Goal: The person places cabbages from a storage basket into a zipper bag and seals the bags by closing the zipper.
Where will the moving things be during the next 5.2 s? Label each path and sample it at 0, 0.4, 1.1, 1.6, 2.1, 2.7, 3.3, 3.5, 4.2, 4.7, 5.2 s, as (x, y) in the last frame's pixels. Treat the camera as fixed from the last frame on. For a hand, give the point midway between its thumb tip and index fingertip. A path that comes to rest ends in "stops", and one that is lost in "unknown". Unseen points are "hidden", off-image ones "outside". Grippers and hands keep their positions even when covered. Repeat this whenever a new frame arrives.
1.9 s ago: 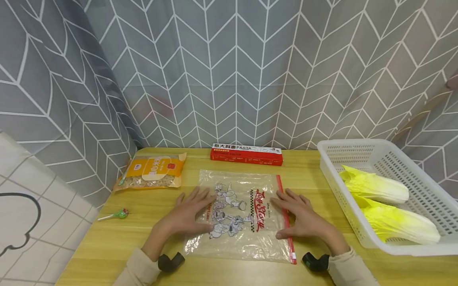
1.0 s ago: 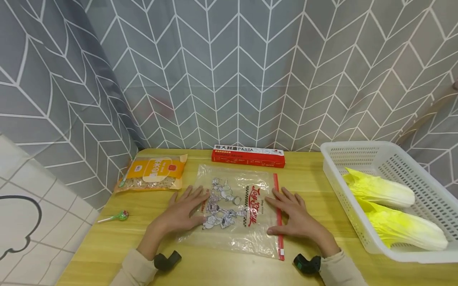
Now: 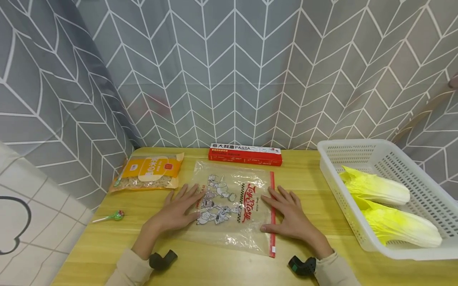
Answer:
clear Toy Story zipper bag with red zip: (228, 206) (228, 206) (228, 206) (228, 206) (228, 205) (229, 205) (221, 196) (220, 194) (211, 190) (208, 189) (207, 187)
left hand: (200, 203) (200, 203) (199, 198) (202, 200) (205, 203) (205, 200) (198, 189) (196, 186) (185, 177) (187, 175) (228, 204)
right hand: (259, 213) (259, 213) (265, 204) (267, 203) (265, 207) (265, 210) (260, 205) (257, 206) (242, 206) (238, 205) (243, 200)

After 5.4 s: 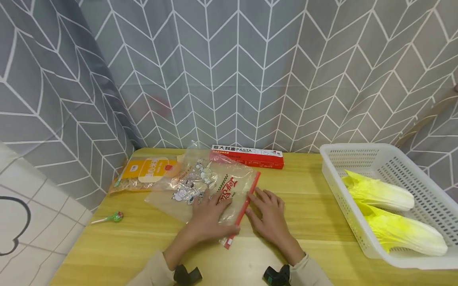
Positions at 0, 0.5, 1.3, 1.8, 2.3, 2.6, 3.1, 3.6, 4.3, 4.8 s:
clear Toy Story zipper bag with red zip: (208, 188) (209, 187) (210, 184) (214, 182) (216, 181) (218, 178) stops
left hand: (234, 213) (238, 212) (234, 216) (233, 209) (233, 210) (229, 205) (224, 201) stops
right hand: (245, 203) (245, 202) (246, 203) (244, 206) (246, 205) (246, 205) (245, 206) (246, 203) (260, 196) (275, 199)

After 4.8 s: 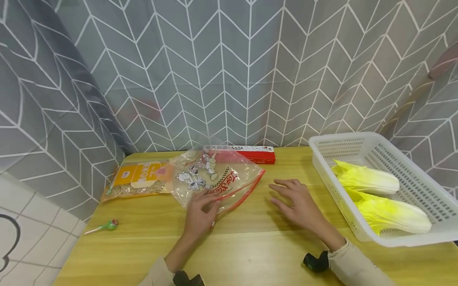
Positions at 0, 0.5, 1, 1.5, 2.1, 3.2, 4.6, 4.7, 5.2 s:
yellow-white napa cabbage: (366, 179) (366, 179) (366, 179) (366, 179) (366, 179) (364, 178) (356, 170) stops
right hand: (268, 194) (285, 192) (302, 181) (317, 174) (341, 161) (353, 173) (352, 162) (354, 164) (357, 169)

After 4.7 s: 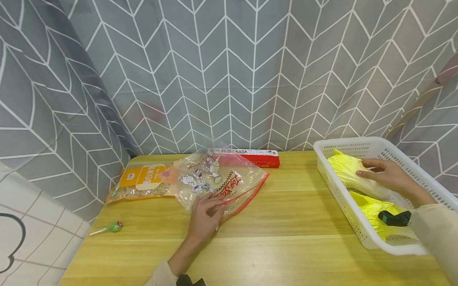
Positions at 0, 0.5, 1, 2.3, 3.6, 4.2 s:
yellow-white napa cabbage: (363, 175) (362, 175) (362, 176) (373, 169) (339, 147) (314, 149)
right hand: (360, 168) (364, 174) (365, 173) (386, 164) (355, 147) (329, 147)

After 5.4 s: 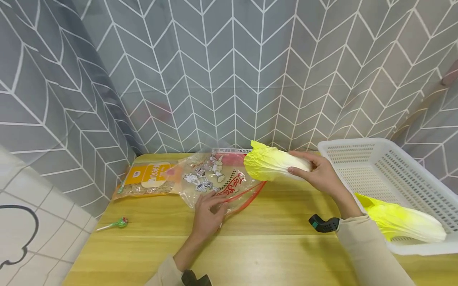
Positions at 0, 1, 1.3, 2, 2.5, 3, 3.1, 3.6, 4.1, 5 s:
clear Toy Story zipper bag with red zip: (220, 178) (220, 178) (219, 179) (219, 177) (218, 176) (216, 174) (216, 174) (216, 173) (214, 173) (207, 175)
yellow-white napa cabbage: (276, 164) (269, 174) (268, 175) (273, 169) (270, 170) (264, 185) (263, 187) (260, 195) (259, 201) (257, 189)
left hand: (227, 204) (229, 205) (229, 206) (227, 205) (224, 199) (218, 192) (218, 192) (216, 190) (212, 188) (216, 190)
right hand: (287, 161) (279, 175) (279, 177) (286, 173) (287, 173) (279, 183) (279, 185) (275, 190) (273, 194) (270, 186)

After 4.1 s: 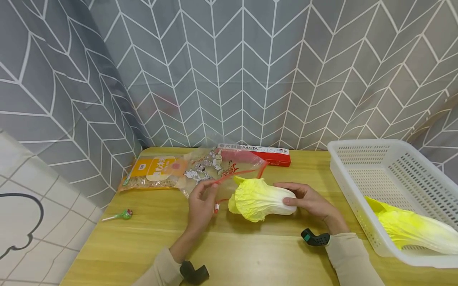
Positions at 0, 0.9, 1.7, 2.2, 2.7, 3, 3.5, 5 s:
clear Toy Story zipper bag with red zip: (218, 170) (210, 171) (209, 171) (209, 172) (210, 171) (204, 173) (206, 171) (204, 175)
yellow-white napa cabbage: (263, 200) (261, 188) (257, 202) (257, 203) (265, 181) (253, 193) (251, 203) (251, 180)
left hand: (216, 185) (220, 188) (212, 183) (214, 185) (222, 190) (218, 186) (212, 185) (229, 193)
right hand: (277, 194) (275, 186) (269, 196) (270, 195) (276, 180) (266, 189) (260, 198) (261, 180)

